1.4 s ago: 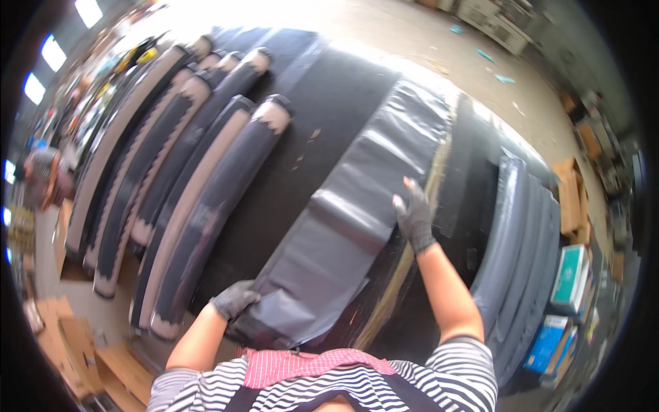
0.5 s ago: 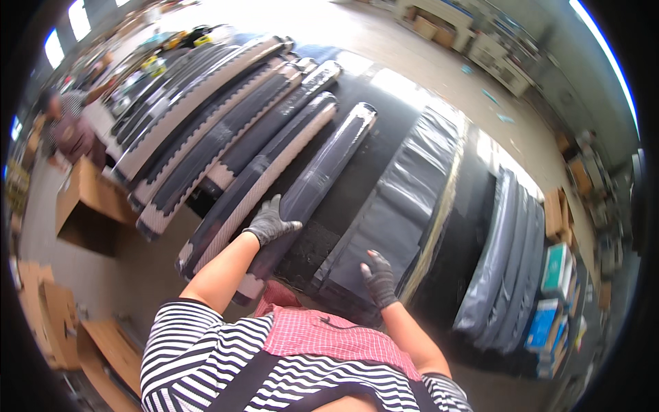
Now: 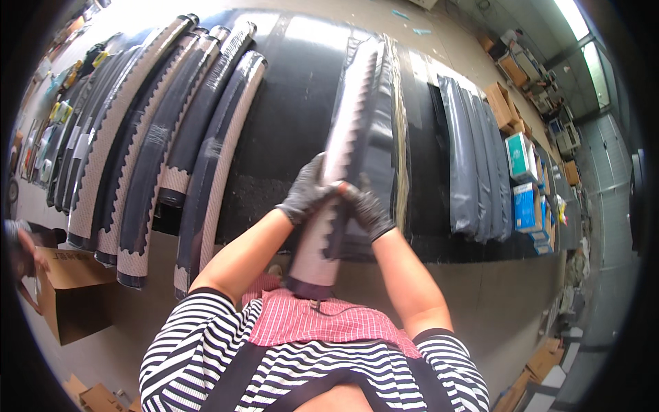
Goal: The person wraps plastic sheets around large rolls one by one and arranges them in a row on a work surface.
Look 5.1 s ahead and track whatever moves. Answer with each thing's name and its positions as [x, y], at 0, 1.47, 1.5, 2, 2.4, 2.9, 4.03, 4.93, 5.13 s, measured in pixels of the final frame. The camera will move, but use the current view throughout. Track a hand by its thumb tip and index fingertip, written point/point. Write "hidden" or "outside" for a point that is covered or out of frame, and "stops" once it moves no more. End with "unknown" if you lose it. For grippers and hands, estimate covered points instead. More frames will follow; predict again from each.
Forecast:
navy and beige rolled mat: [341, 165] [368, 292] [368, 295] [371, 305] [382, 297] [387, 264] hidden hidden hidden
long grey plastic bag: [379, 144] [369, 147] [368, 148] [376, 152] [365, 141] [372, 141] [365, 186] [371, 153] [366, 166]
left hand: [345, 184]/[335, 155] [351, 224]/[351, 219] [352, 222]/[351, 218] [353, 215]/[356, 213] [344, 233]/[336, 229] [362, 224]/[360, 220] [319, 289]/[318, 286] [343, 246]/[348, 242] [326, 257]/[325, 257]
right hand: [344, 183]/[344, 179] [395, 386]/[397, 358] [393, 387]/[398, 360] [401, 390]/[405, 360] [416, 380]/[408, 350] [403, 275]/[393, 256] [357, 292]/[355, 282] [374, 245]/[371, 243] [371, 259]/[375, 252]

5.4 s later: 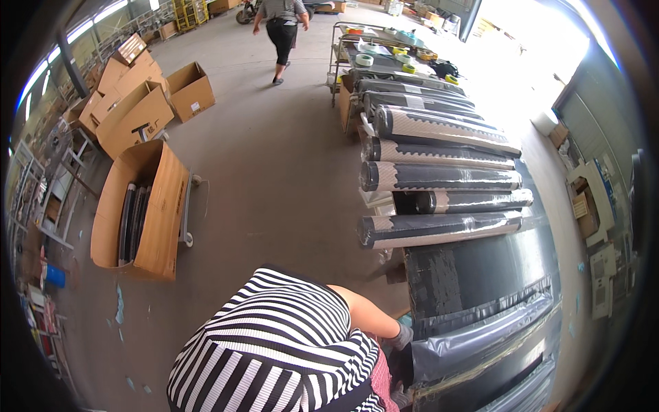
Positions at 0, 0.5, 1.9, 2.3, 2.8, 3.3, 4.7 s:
long grey plastic bag: [482, 338] [480, 350] [471, 340] [472, 344] [478, 340] [488, 334] [504, 389]
left hand: [396, 351]/[396, 349] [390, 355]/[393, 352] [408, 335]/[423, 352] [405, 344]/[412, 358] [432, 334]/[425, 336] [428, 343]/[443, 332] [443, 345]/[458, 333]
right hand: [403, 369]/[405, 371] [400, 369]/[397, 371] [321, 401]/[327, 403] [405, 384]/[410, 377] [428, 383]/[426, 382] [439, 367]/[451, 375] [462, 386]/[475, 385]

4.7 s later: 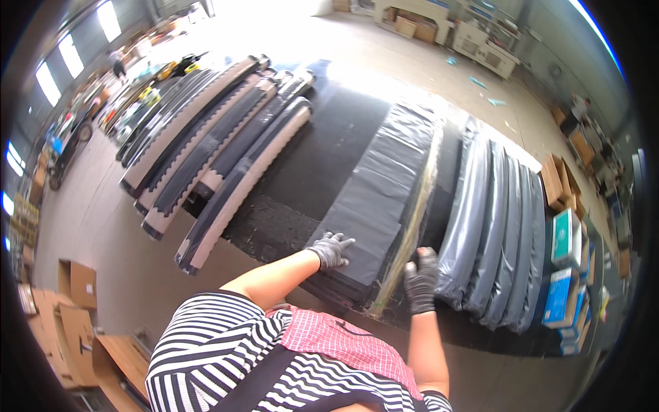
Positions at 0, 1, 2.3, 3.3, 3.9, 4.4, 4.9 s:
navy and beige rolled mat: [242, 177] [321, 210] [347, 327] [325, 327] [315, 343] [307, 326] [309, 321]
long grey plastic bag: [379, 191] [361, 163] [373, 191] [376, 195] [369, 195] [365, 178] [375, 175]
left hand: [344, 262]/[348, 238] [313, 226]/[329, 211] [341, 265]/[351, 261] [347, 259]/[347, 258] [340, 258]/[348, 242] [332, 254]/[333, 254] [357, 245]/[360, 241]
right hand: [410, 267]/[422, 252] [342, 231]/[351, 232] [317, 394]/[348, 368] [295, 402]/[328, 381] [311, 410]/[327, 383] [323, 359]/[333, 338] [307, 350]/[331, 330]

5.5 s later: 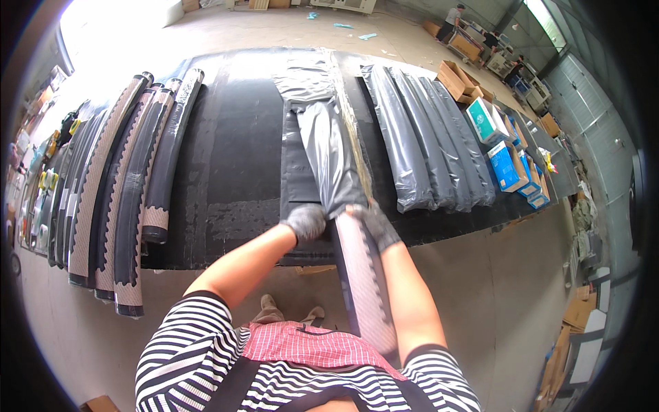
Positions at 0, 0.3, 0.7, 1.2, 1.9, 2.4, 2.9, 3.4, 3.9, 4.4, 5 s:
navy and beige rolled mat: [358, 252] [315, 248] [312, 255] hidden hidden hidden hidden hidden hidden hidden hidden
long grey plastic bag: [325, 139] [314, 136] [309, 143] [326, 149] [313, 185] [316, 189] [314, 190] [312, 184] [307, 174] [315, 158] [351, 144]
left hand: [322, 222]/[323, 221] [290, 208]/[292, 205] [288, 218]/[291, 218] [300, 256]/[297, 255] [294, 288]/[294, 284] [295, 293]/[295, 285] [292, 269]/[312, 260] [297, 261]/[303, 251] [289, 239]/[289, 248] [299, 244]/[301, 233] [363, 173]/[360, 175]
right hand: [353, 212]/[364, 201] [333, 201]/[337, 194] [334, 213]/[333, 208] [345, 246]/[346, 244] [338, 298]/[341, 297] [312, 295]/[312, 290] [365, 291]/[364, 276] [351, 256]/[348, 253] [335, 236]/[341, 239] [308, 233]/[344, 209] [369, 207]/[384, 181]

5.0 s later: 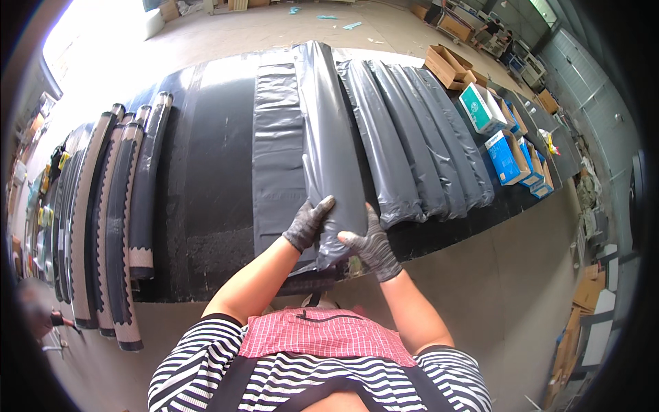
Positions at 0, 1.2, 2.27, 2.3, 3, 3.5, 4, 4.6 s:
navy and beige rolled mat: [117, 227] [120, 217] [333, 242] [336, 243] [345, 274] [332, 305] [337, 326] [339, 328]
long grey plastic bag: [332, 154] [360, 146] stops
long grey plastic bag: [278, 165] [269, 165] [277, 167] [278, 165] [281, 179] [282, 169] [288, 168] [285, 173]
left hand: [334, 199]/[336, 196] [133, 243]/[107, 224] [281, 208]/[284, 199] [279, 203]/[281, 192] [295, 286]/[299, 279] [299, 261]/[303, 254] [293, 243]/[293, 242] [290, 259]/[282, 252]
right hand: [342, 237]/[362, 202] [325, 263]/[323, 247] [342, 269]/[339, 243] [346, 271]/[340, 250] [372, 348]/[355, 322] [365, 397]/[360, 363] [368, 409]/[387, 375] [386, 399]/[371, 371]

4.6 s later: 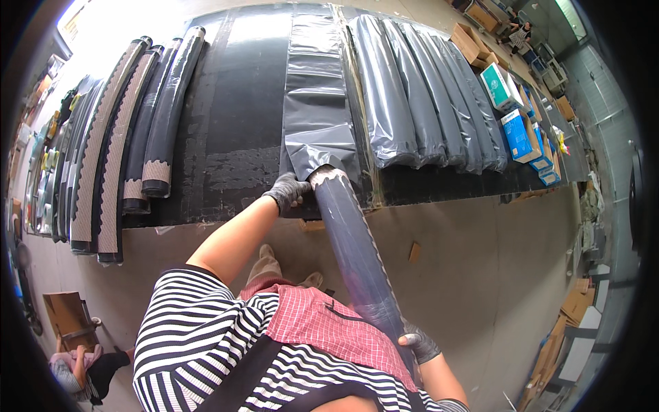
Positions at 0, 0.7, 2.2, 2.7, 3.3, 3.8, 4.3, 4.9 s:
long grey plastic bag: [318, 98] [314, 87] [303, 133] [316, 125] [310, 139] [312, 140] [312, 132] [308, 121]
left hand: [312, 183]/[304, 177] [336, 172]/[346, 159] [275, 254]/[277, 252] [290, 220]/[290, 219] [288, 243]/[291, 238] [273, 224]/[286, 201] [290, 220]/[303, 213] [286, 185]/[282, 187]
right hand: [403, 341]/[385, 312] [375, 319]/[378, 282] [326, 250]/[326, 248] [344, 218]/[345, 213] [287, 233]/[287, 226] [372, 300]/[374, 295] [338, 219]/[332, 215] [330, 186]/[335, 191]

